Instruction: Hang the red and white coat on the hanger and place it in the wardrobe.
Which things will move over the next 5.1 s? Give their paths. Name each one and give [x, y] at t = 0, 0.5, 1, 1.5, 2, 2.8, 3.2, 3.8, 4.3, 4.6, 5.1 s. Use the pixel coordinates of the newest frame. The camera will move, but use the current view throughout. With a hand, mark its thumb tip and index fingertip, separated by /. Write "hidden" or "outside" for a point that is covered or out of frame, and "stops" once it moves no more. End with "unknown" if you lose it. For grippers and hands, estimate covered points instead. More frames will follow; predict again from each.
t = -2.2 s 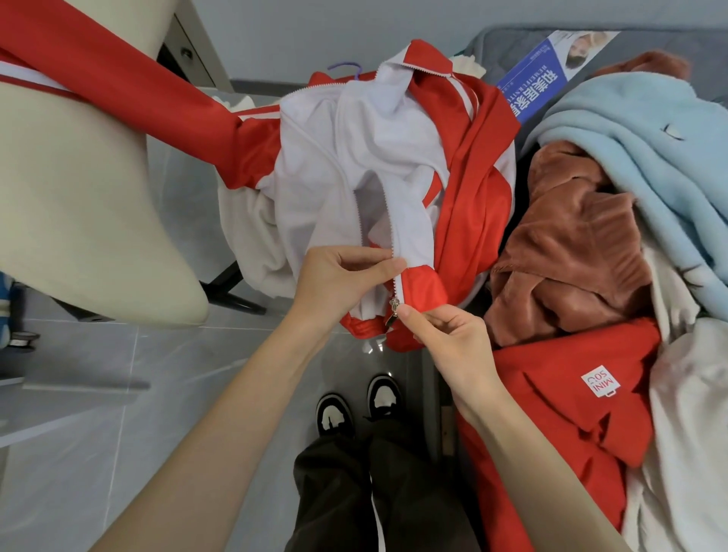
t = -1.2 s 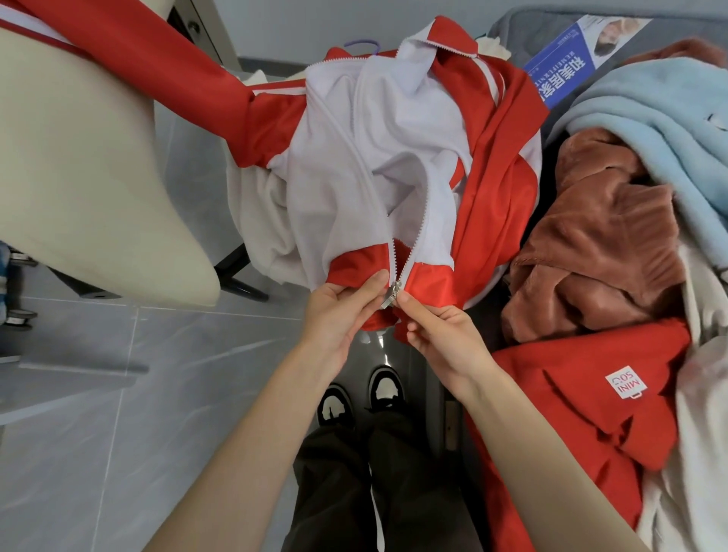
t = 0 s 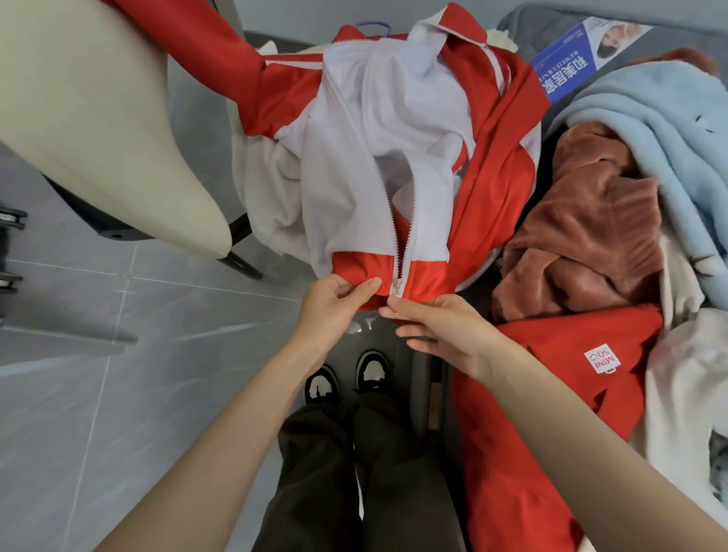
red and white zip jacket: [398, 154] [385, 150] [378, 164] [386, 142] [381, 123] [415, 86] [407, 105] [401, 98] outside hidden hidden
purple hanger: [377, 25] [377, 25] [377, 25] [377, 25] [377, 25] [377, 25] [377, 25] outside outside hidden hidden
left hand: [376, 278]/[377, 285] [375, 296]/[375, 291] [324, 347]/[319, 345] [364, 194]/[350, 209] [366, 211]/[345, 200] [388, 60]/[367, 51] [380, 33]/[371, 20] [359, 37]/[356, 31] outside unknown
right hand: [383, 296]/[378, 304] [379, 293]/[376, 317] [380, 202]/[379, 210] [373, 185]/[378, 201] [405, 25]/[407, 18] outside/[424, 7] [410, 65]/[410, 51] outside/[415, 10] outside unknown

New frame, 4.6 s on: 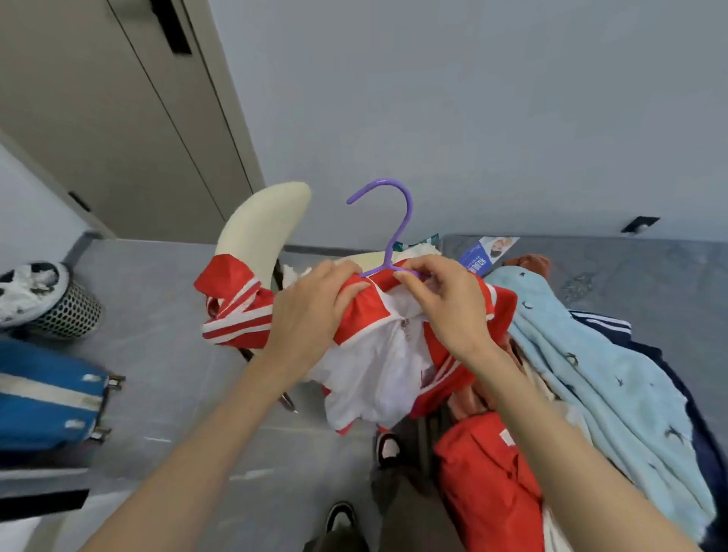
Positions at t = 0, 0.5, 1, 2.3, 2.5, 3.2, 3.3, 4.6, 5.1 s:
red and white zip jacket: [375, 347] [315, 516] outside hidden hidden hidden hidden hidden hidden
purple hanger: [387, 264] [298, 459] hidden hidden hidden hidden hidden hidden hidden
left hand: [361, 280]/[360, 274] outside/[251, 538] unknown
right hand: [399, 271]/[398, 274] [456, 429]/[447, 432] unknown

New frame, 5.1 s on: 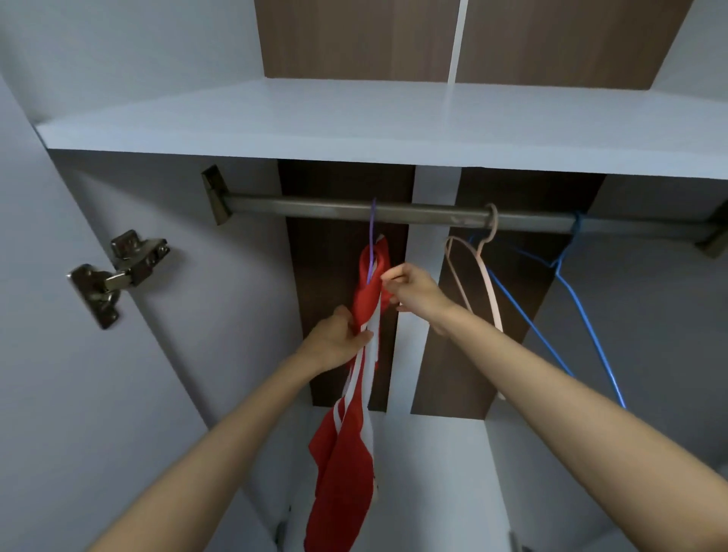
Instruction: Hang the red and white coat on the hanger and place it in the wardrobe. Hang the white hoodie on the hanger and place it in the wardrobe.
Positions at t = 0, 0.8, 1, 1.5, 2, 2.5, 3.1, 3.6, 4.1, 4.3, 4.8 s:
red and white zip jacket: [353, 410] [370, 435] [370, 435] [370, 435] hidden hidden hidden hidden hidden hidden hidden
purple hanger: [371, 259] [367, 308] [367, 308] hidden hidden hidden hidden hidden hidden hidden hidden
left hand: [374, 330]/[359, 320] outside unknown
right hand: [385, 279]/[381, 278] outside unknown

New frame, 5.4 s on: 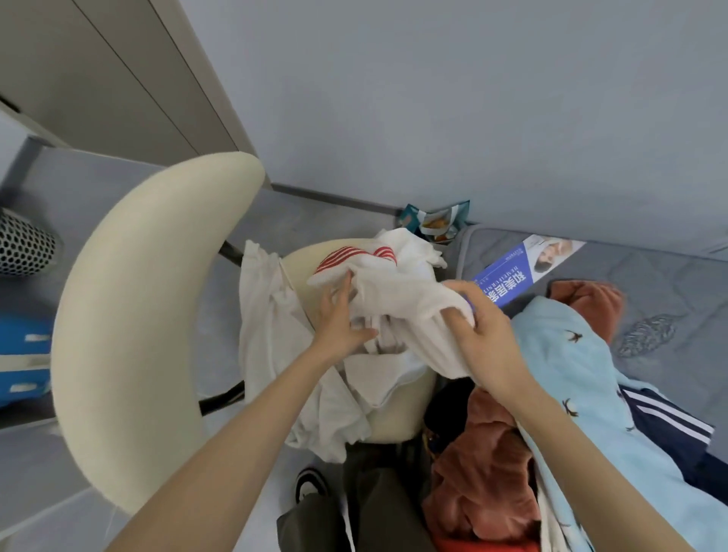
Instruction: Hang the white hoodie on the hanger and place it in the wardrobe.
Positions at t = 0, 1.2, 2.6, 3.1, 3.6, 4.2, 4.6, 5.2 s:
white hoodie with red stripes: [364, 324] [364, 348] outside outside outside hidden hidden hidden
left hand: [379, 326]/[347, 273] [370, 328]/[347, 318] outside outside outside unknown
right hand: [446, 303]/[430, 291] [378, 397]/[380, 390] outside outside outside unknown

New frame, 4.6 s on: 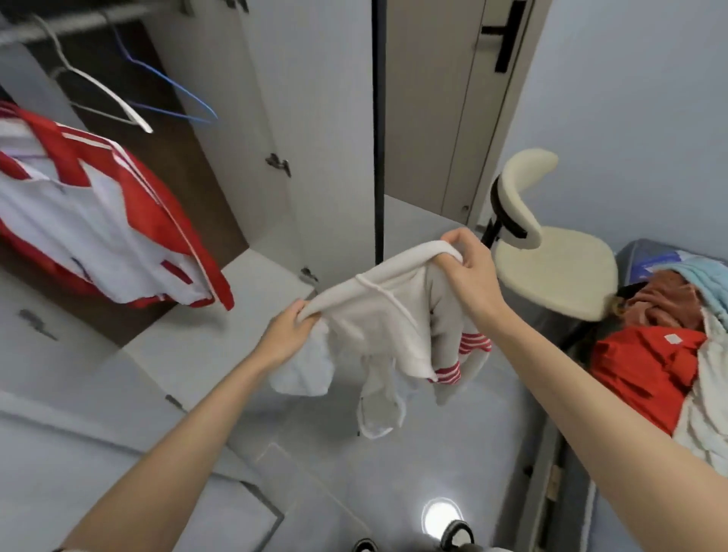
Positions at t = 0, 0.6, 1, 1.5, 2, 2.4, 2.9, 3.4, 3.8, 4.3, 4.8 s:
white hoodie with red stripes: [381, 324] [318, 330] [380, 326] [486, 329] [537, 276] [602, 235] [622, 192] [583, 230] [569, 246] [561, 259] [561, 259]
left hand: [316, 315]/[317, 318] [245, 205]/[241, 199] [350, 318]/[340, 320] [375, 266]/[378, 254] [488, 177]/[490, 171] [598, 161]/[595, 167] [605, 107]/[605, 107] [586, 166]/[578, 162] [576, 188]/[567, 183] [560, 145]/[562, 133] [411, 180]/[403, 170]
right hand: [437, 251]/[439, 252] [341, 223]/[332, 232] [373, 153]/[349, 181] [596, 219]/[582, 233] [688, 239]/[663, 224] outside/[724, 166] [701, 152]/[697, 133] [659, 187]/[647, 178] [608, 205]/[601, 205] [584, 148]/[577, 143] [457, 168]/[450, 163]

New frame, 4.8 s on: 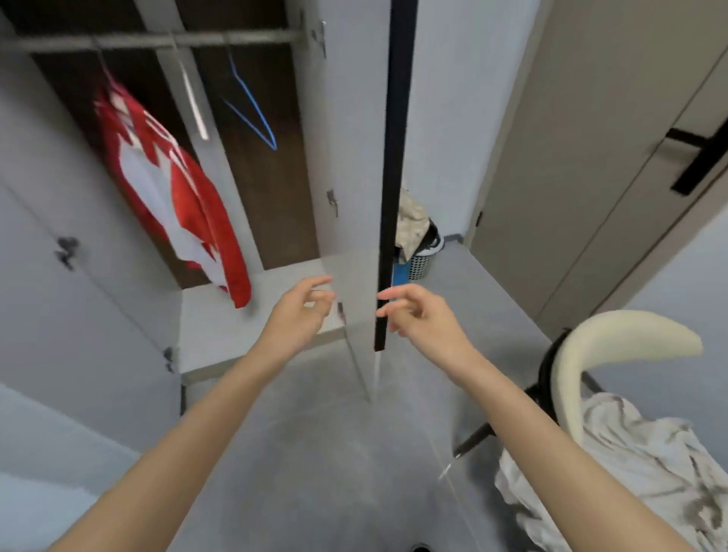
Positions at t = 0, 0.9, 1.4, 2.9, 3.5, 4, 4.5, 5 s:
pale pink hanger: [191, 93] [191, 93] [185, 85] [319, 325] outside outside [713, 522] [692, 514]
left hand: [326, 297]/[333, 278] [118, 91]/[117, 79] [144, 110]/[150, 106] [299, 285]/[295, 282] [593, 420]/[605, 404] [674, 424]/[680, 409] [641, 431]/[649, 414] [647, 412]/[645, 410]
right hand: [392, 312]/[379, 301] [184, 97]/[187, 85] [181, 90]/[189, 80] [320, 293]/[313, 296] outside outside outside outside/[714, 511]

